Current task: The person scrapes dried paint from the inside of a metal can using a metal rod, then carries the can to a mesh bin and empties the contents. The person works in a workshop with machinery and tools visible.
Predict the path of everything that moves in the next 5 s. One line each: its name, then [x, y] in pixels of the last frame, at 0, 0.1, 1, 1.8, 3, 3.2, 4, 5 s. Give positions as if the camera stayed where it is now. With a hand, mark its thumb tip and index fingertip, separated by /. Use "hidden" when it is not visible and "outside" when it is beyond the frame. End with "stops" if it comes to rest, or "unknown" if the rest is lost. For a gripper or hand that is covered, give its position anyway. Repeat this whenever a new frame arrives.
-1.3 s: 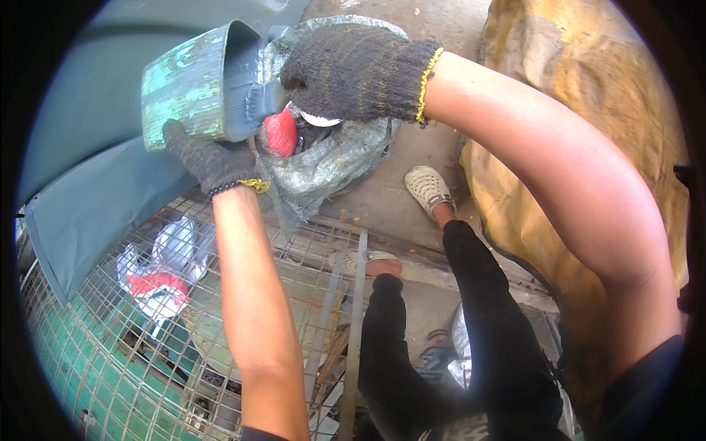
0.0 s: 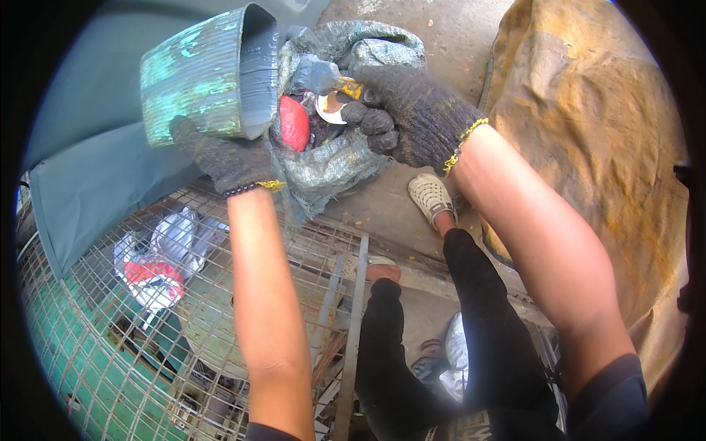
ribbed turquoise paint can: [208, 77] [214, 77] [239, 62] [238, 52] [219, 49] [245, 42] [269, 43] [271, 37]
paintbrush with yellow handle: [333, 82] [331, 82] [326, 96] [319, 108] [311, 105] [317, 96] stops
left hand: [175, 121]/[202, 94] [179, 123]/[208, 94] [212, 86]/[226, 75] [211, 81]/[218, 74] [181, 68]/[207, 65] [206, 60]/[224, 59] [230, 58]/[249, 51] [249, 52]/[247, 41]
right hand: [342, 104]/[344, 106] [338, 97]/[339, 108] [335, 100]/[337, 120] [337, 133]/[326, 109] [320, 133]/[326, 116] [322, 116]/[333, 107] [335, 118]/[330, 105] [348, 139]/[331, 110]

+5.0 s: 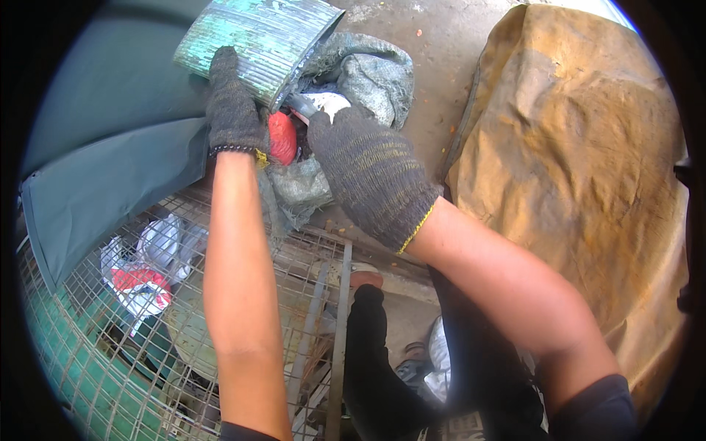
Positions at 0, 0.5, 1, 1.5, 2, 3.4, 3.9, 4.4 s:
ribbed turquoise paint can: [259, 46] [254, 48] [231, 59] [228, 62] [208, 76] [209, 81] [206, 84] [206, 87]
paintbrush with yellow handle: [307, 111] [321, 127] [306, 101] [289, 96] [289, 102] [294, 93] [303, 90] [332, 82]
left hand: [236, 62]/[235, 49] [224, 58]/[231, 58] [207, 81]/[211, 79] [204, 84]/[197, 93] [190, 97]/[188, 104] [184, 111]/[203, 104] [184, 112]/[206, 98] [180, 120]/[209, 99]
right hand: [334, 156]/[317, 126] [351, 185]/[346, 144] [332, 131]/[322, 109] [311, 124]/[304, 108] [311, 130]/[308, 104] [320, 131]/[304, 104] [332, 133]/[326, 102] [347, 113]/[341, 85]

